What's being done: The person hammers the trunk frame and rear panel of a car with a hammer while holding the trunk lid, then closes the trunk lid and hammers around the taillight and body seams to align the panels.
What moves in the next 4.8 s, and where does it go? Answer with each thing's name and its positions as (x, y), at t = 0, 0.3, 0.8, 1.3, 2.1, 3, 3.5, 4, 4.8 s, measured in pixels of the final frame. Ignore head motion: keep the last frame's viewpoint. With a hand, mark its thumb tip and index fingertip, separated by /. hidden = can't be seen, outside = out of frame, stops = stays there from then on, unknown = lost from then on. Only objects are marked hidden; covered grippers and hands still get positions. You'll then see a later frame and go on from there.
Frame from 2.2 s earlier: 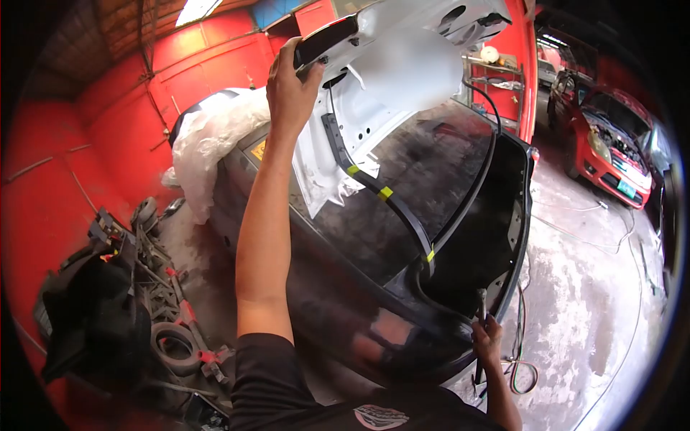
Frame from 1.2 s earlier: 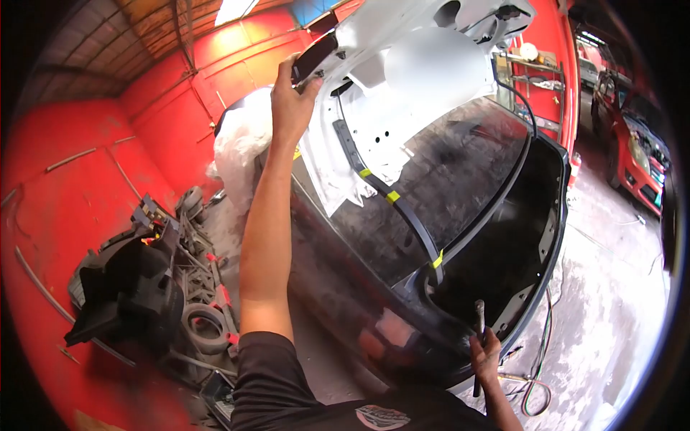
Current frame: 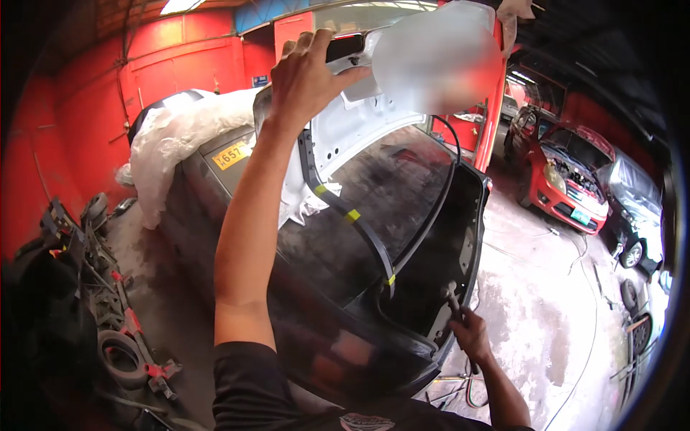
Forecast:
ball-peen hammer: (459, 316) (469, 312) (475, 310) (475, 297) (526, 288) (535, 325) (540, 326) (541, 325) (525, 340)
white trunk lid with taillight: (372, 97) (373, 93) (387, 86) (398, 78) (498, 163) (517, 240) (532, 237) (524, 230) (523, 229)
left hand: (364, 68)/(330, 37) (357, 70)/(327, 37) (366, 72)/(337, 36) (405, 90)/(378, 44) (504, 213)/(514, 168) (536, 234)/(530, 209) (517, 282)/(548, 235) (508, 259)/(543, 235) (515, 259)/(548, 236)
right hand: (453, 325)/(457, 314) (462, 320)/(470, 300) (467, 314)/(473, 297) (468, 305)/(473, 289) (519, 303)/(529, 292) (529, 335)/(533, 322) (528, 339)/(532, 323) (522, 349)/(526, 330) (513, 349)/(523, 321)

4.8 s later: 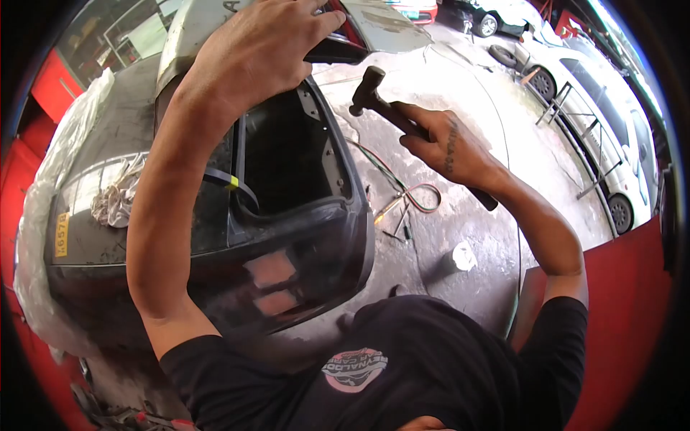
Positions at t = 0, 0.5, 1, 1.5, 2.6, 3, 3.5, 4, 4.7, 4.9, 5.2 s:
ball-peen hammer: (413, 129) (410, 123) (428, 108) (406, 145) (406, 184) (400, 129) (409, 115) (419, 130) (434, 106) (421, 175) (426, 157)
white trunk lid with taillight: (296, 19) (293, 15) (292, 17) (284, 13) (279, 13) (269, 21) (263, 17) (264, 16) (270, 12) stops
left hand: (312, 54)/(340, 7) (301, 44)/(333, 9) (300, 48)/(335, 8) (294, 41)/(327, 5) (292, 37)/(321, 11) (287, 36)/(318, 10) (282, 33)/(310, 11) (282, 30)/(310, 7) (287, 23)/(314, 7) (296, 40)/(325, 7) (283, 39)/outside
right hand: (408, 146)/(394, 112) (409, 144)/(393, 109) (415, 143)/(404, 121) (396, 153)/(394, 136) (393, 191)/(380, 171) (389, 144)/(380, 121) (400, 127)/(391, 101) (410, 142)/(396, 117) (423, 129)/(414, 108) (420, 165)/(406, 147) (424, 163)/(415, 146)

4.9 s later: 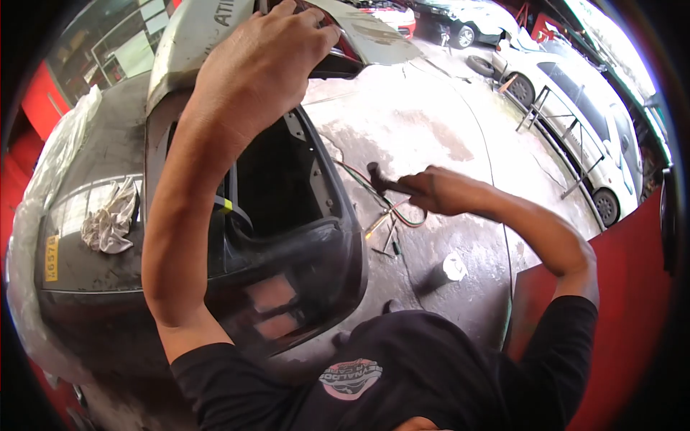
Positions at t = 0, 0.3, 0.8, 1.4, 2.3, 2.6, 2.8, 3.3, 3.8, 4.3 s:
ball-peen hammer: (415, 192) (421, 175) (447, 106) (412, 143) (408, 135) (400, 232) (409, 136) (421, 131) (413, 134) (412, 139)
left hand: (303, 63)/(331, 30) (288, 61)/(333, 20) (289, 65)/(332, 23) (291, 66)/(336, 26) (297, 68)/(341, 29) (300, 69)/(341, 32) (302, 70)/(341, 32) (302, 78)/(339, 38) (299, 70)/(339, 28) (299, 63)/(341, 27)
right hand: (415, 182)/(400, 166) (419, 181)/(409, 164) (435, 129)/(430, 116) (403, 152)/(395, 132) (400, 157)/(394, 139) (395, 230)/(382, 220) (396, 168)/(388, 148) (404, 176)/(393, 162) (401, 160)/(393, 142) (398, 155)/(391, 134)

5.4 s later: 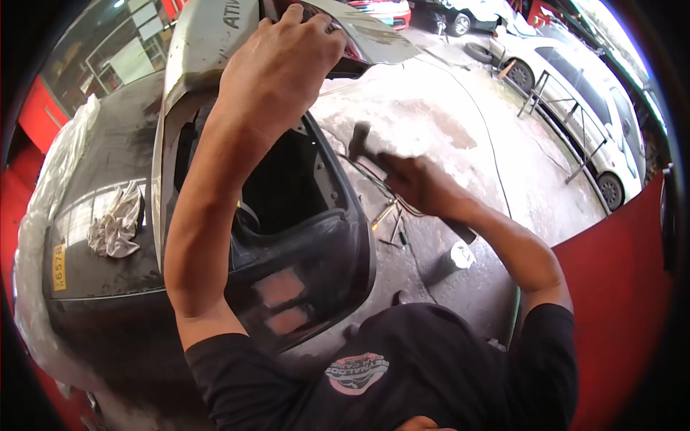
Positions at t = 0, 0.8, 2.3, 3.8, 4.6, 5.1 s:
ball-peen hammer: (401, 179) (425, 132) (417, 193) (438, 139) (437, 143) (430, 167)
white trunk lid with taillight: (286, 34) (300, 31) (295, 38) (269, 53) (270, 54) (307, 36)
left hand: (298, 69)/(331, 30) (301, 56)/(335, 28) (304, 70)/(342, 30) (309, 51)/(323, 39) (308, 53)/(322, 42) (308, 59)/(341, 34)
right hand: (388, 182)/(378, 159) (417, 139)/(409, 123) (411, 185)/(402, 171) (433, 151)/(422, 135) (430, 154)/(419, 138) (427, 163)/(416, 150)

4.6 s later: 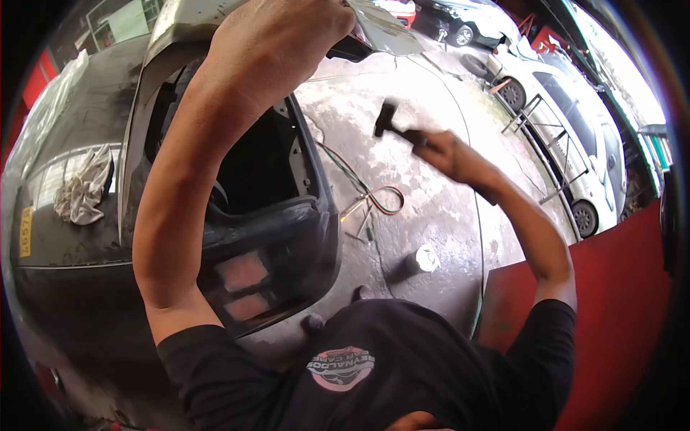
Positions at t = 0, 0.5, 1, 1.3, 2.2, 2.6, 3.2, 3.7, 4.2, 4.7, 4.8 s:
ball-peen hammer: (426, 143) (414, 166) (427, 109) (405, 165) (447, 135) (447, 112) (439, 117) (431, 86) (349, 184) hidden hidden
white trunk lid with taillight: (275, 19) (318, 9) (336, 9) (339, 7) (380, 3) (374, 6) (378, 3) outside (191, 40) (138, 49) (114, 24)
left hand: (316, 24)/(332, 17) (312, 32)/(353, 13) (308, 49)/(360, 17) (303, 49)/(360, 17) (340, 72)/(366, 17) (365, 60)/(373, 17) (356, 54)/(376, 19) (342, 22)/outside outside unknown
right hand: (417, 153)/(408, 135) (412, 161)/(403, 147) (416, 145)/(406, 129) (410, 161)/(398, 148) (439, 132)/(433, 123) (439, 107)/(434, 97) (431, 111)/(422, 100) (423, 77)/(414, 66) (335, 175)/(334, 176) (309, 177)/(304, 172) (308, 178)/(304, 172)

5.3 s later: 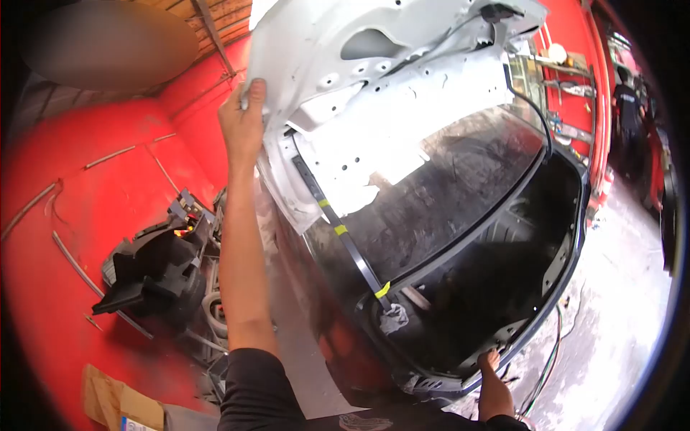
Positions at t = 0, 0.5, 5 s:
white trunk lid with taillight: (377, 92) (368, 78) hidden

